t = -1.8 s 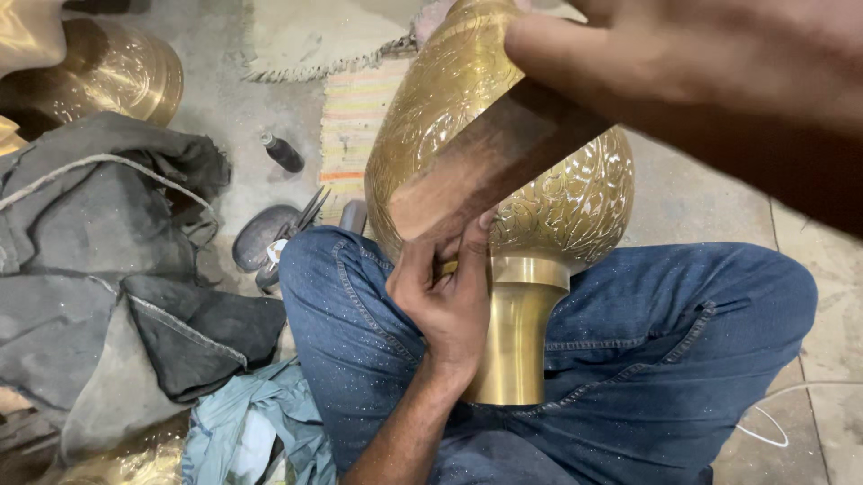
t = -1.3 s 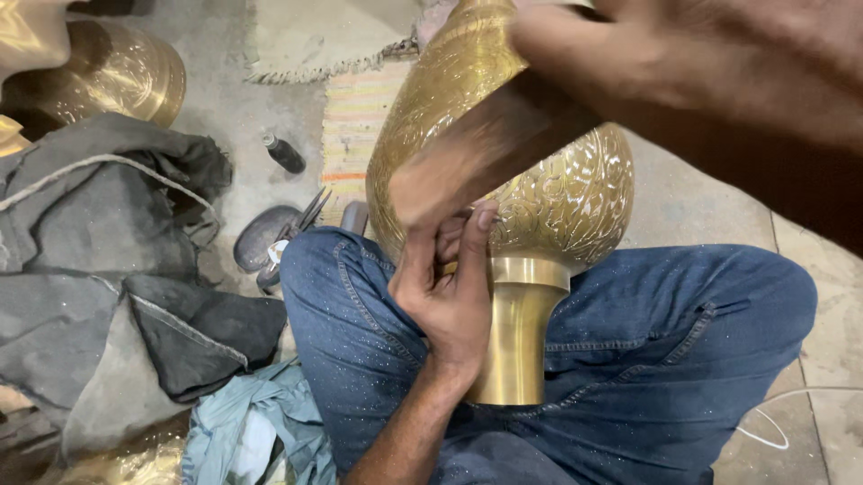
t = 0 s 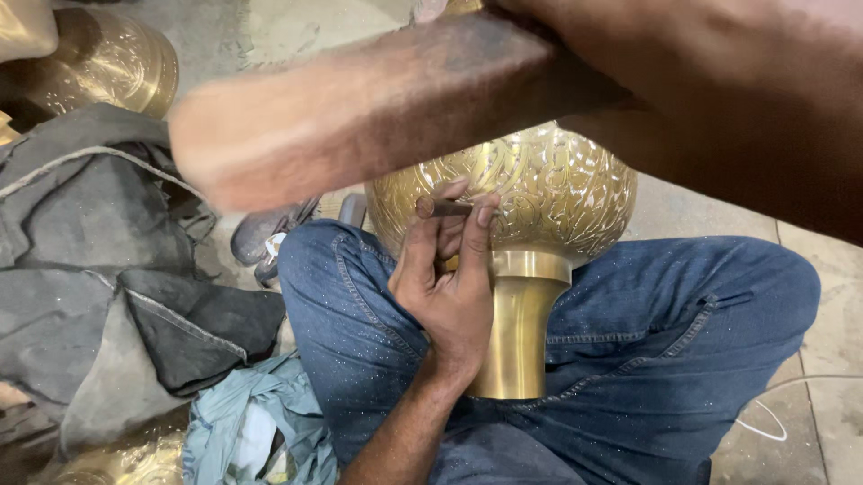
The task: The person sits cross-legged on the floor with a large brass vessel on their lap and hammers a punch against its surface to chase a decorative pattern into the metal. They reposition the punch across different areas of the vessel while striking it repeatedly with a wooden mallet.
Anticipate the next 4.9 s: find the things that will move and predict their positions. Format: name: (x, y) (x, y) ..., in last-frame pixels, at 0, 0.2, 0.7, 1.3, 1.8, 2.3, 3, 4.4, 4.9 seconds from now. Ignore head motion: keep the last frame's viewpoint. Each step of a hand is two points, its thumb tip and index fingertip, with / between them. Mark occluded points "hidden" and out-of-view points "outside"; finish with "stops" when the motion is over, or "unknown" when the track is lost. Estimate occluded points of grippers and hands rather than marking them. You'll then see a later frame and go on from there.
wooden mallet stick: (411, 105) (406, 115) (400, 111) (320, 115) (420, 156) (467, 116) (505, 158) (559, 99) (461, 202)
small metal punch: (449, 209) (450, 210) (447, 213) (447, 214) (451, 214) (456, 215) hidden (465, 228) (465, 228)
left hand: (481, 215)/(463, 198) (484, 216)/(466, 195) (482, 219)/(463, 210) (479, 215)/(456, 194) (481, 217)/(458, 195) (486, 218)/(466, 198) (488, 223)/(473, 210) (490, 223)/(471, 205) (487, 233)/(467, 220)
right hand: (571, 67)/(561, 40) (547, 91)/(529, 55) (546, 83)/(552, 54) (482, 107)/(471, 22) (554, 108)/(549, 55) (557, 96)/(553, 54) (569, 85)/(567, 52) (638, 57)/(635, 36) (573, 115)/(566, 81)

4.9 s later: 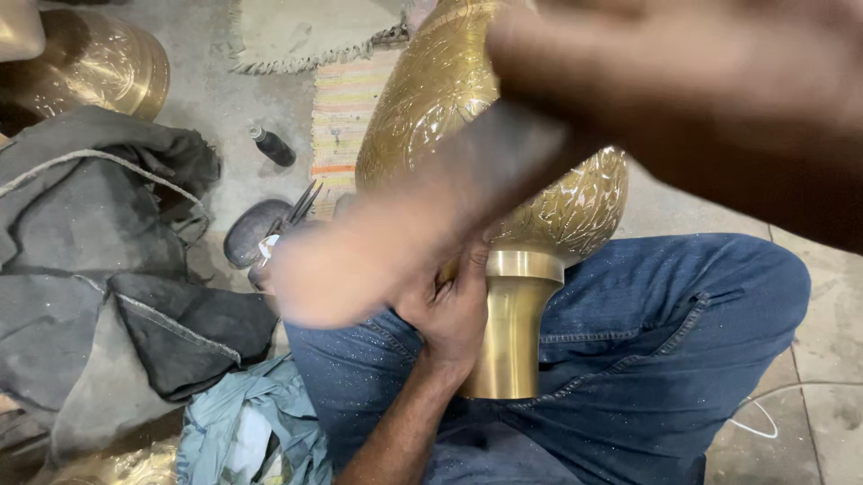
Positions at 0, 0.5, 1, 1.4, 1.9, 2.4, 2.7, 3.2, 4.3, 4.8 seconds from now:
wooden mallet stick: (452, 202) (423, 168) (460, 206) (492, 196) (493, 187) (487, 170) (453, 192) (467, 184) (414, 128) (452, 169)
right hand: (562, 114)/(554, 80) (582, 109)/(563, 72) (573, 124)/(576, 88) (567, 128)/(545, 89) (579, 115)/(547, 86) (549, 105)/(536, 70) (561, 101)/(549, 74) (577, 116)/(574, 87) (579, 102)/(567, 79) (553, 109)/(572, 64)

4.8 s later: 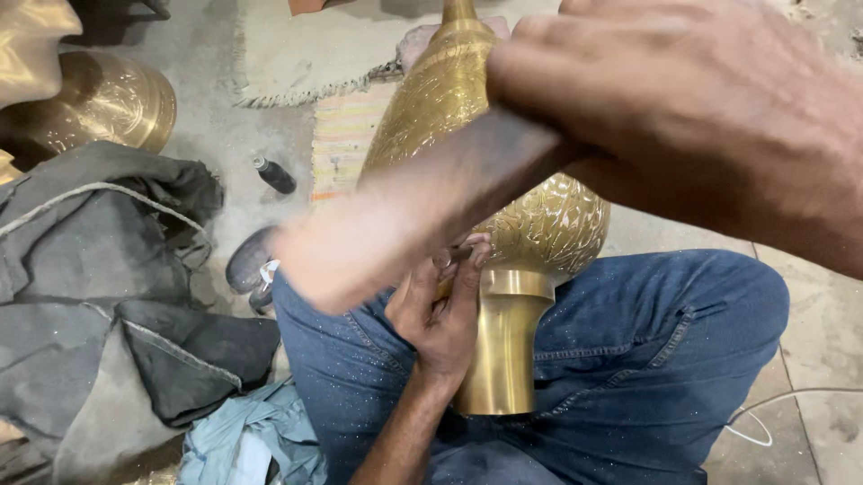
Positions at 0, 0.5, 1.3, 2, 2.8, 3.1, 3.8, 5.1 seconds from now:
wooden mallet stick: (445, 195) (456, 213) (440, 166) (486, 194) (493, 185) (513, 92) (517, 206) (555, 223)
small metal punch: (457, 253) (460, 255) (461, 255) (466, 257) (471, 258) (476, 257) hidden hidden
left hand: (473, 250)/(461, 230) (468, 256)/(460, 238) (470, 257)/(461, 234) (476, 255)/(466, 238) (475, 260)/(470, 240) (474, 262)/(470, 251) (475, 273)/(462, 261) (469, 278)/(460, 253)
right hand: (536, 140)/(551, 100) (541, 133)/(526, 92) (551, 118)/(548, 82) (569, 111)/(562, 85) (583, 138)/(567, 102) (611, 140)/(590, 113) (628, 131)/(609, 111) (574, 170)/(568, 167)

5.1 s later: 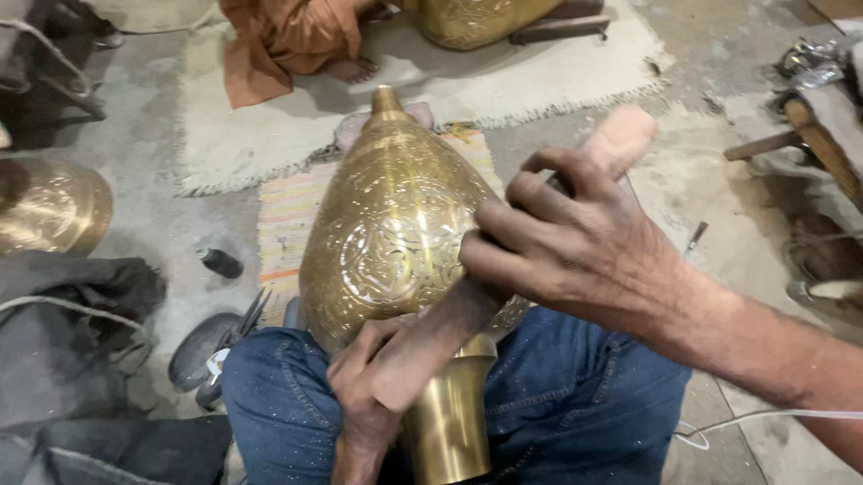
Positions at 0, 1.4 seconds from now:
wooden mallet stick: (485, 286) (513, 209)
left hand: (420, 343)/(408, 320) (454, 294)/(441, 263)
right hand: (496, 236)/(487, 236) (532, 226)/(528, 188)

